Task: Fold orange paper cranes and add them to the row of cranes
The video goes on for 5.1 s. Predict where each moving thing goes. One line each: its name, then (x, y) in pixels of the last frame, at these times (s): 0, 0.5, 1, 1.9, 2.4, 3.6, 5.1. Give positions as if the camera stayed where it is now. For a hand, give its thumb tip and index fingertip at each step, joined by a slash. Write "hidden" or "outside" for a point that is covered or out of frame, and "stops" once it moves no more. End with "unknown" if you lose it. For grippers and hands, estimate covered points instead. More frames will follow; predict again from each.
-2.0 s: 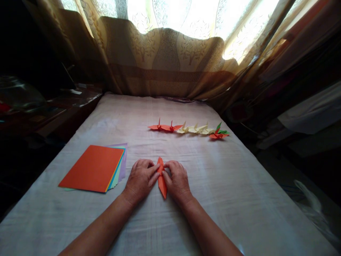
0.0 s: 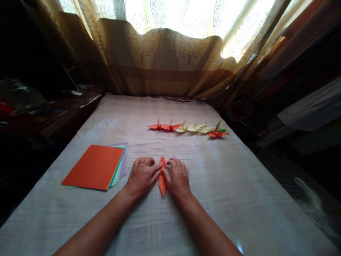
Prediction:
partly folded orange paper crane: (163, 178) (163, 176) (163, 177) (163, 177) (163, 176) (157, 182) (160, 172)
left hand: (159, 172)/(163, 166) (161, 172)/(163, 165) (161, 170)/(163, 161) (162, 177)/(164, 174) (163, 172)/(161, 174) (155, 176)/(154, 174) (157, 174)/(154, 179)
right hand: (165, 168)/(166, 165) (167, 170)/(167, 162) (165, 175)/(163, 164) (167, 179)/(163, 168) (172, 177)/(167, 172) (161, 184)/(155, 180) (164, 175)/(163, 176)

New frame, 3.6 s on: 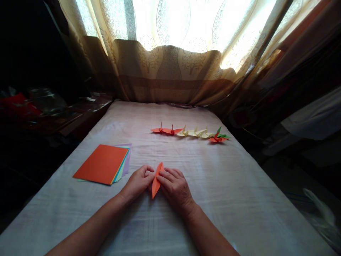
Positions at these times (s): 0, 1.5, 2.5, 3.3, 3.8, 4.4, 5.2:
partly folded orange paper crane: (157, 181) (160, 171) stops
right hand: (159, 182)/(155, 178) (163, 174)/(162, 176) (162, 175)/(160, 171) (162, 175)/(160, 169) (162, 177)/(160, 169) (162, 178)/(160, 171) (164, 179)/(163, 168)

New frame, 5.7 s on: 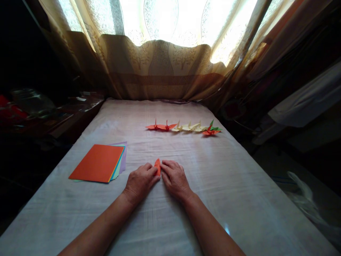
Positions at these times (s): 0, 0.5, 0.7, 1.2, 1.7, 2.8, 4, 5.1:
partly folded orange paper crane: (158, 168) (157, 168) (158, 171) (156, 174) stops
left hand: (157, 176)/(155, 174) (155, 175)/(155, 173) (152, 177)/(154, 175) (151, 177)/(153, 176) (150, 178)/(152, 173) (151, 174)/(152, 174) (152, 176)/(154, 175) (150, 177)/(151, 167)
right hand: (163, 172)/(158, 166) (164, 172)/(157, 165) (161, 173)/(157, 167) (159, 176)/(157, 170) (160, 175)/(158, 174) (161, 171)/(159, 173) (157, 176)/(156, 177) (153, 188)/(156, 168)

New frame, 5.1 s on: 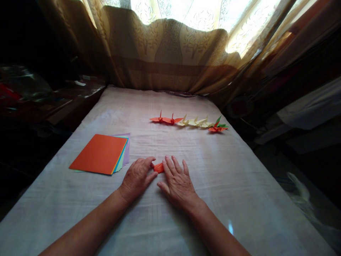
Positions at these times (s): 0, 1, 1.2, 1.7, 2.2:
left hand: (155, 171)/(155, 161) (153, 166)/(159, 165) (156, 163)/(161, 161) (156, 165)/(159, 162) (158, 167)/(161, 163)
right hand: (157, 183)/(161, 162) (169, 176)/(167, 168) (167, 178)/(164, 173) (165, 166)/(160, 163) (164, 165)/(160, 163)

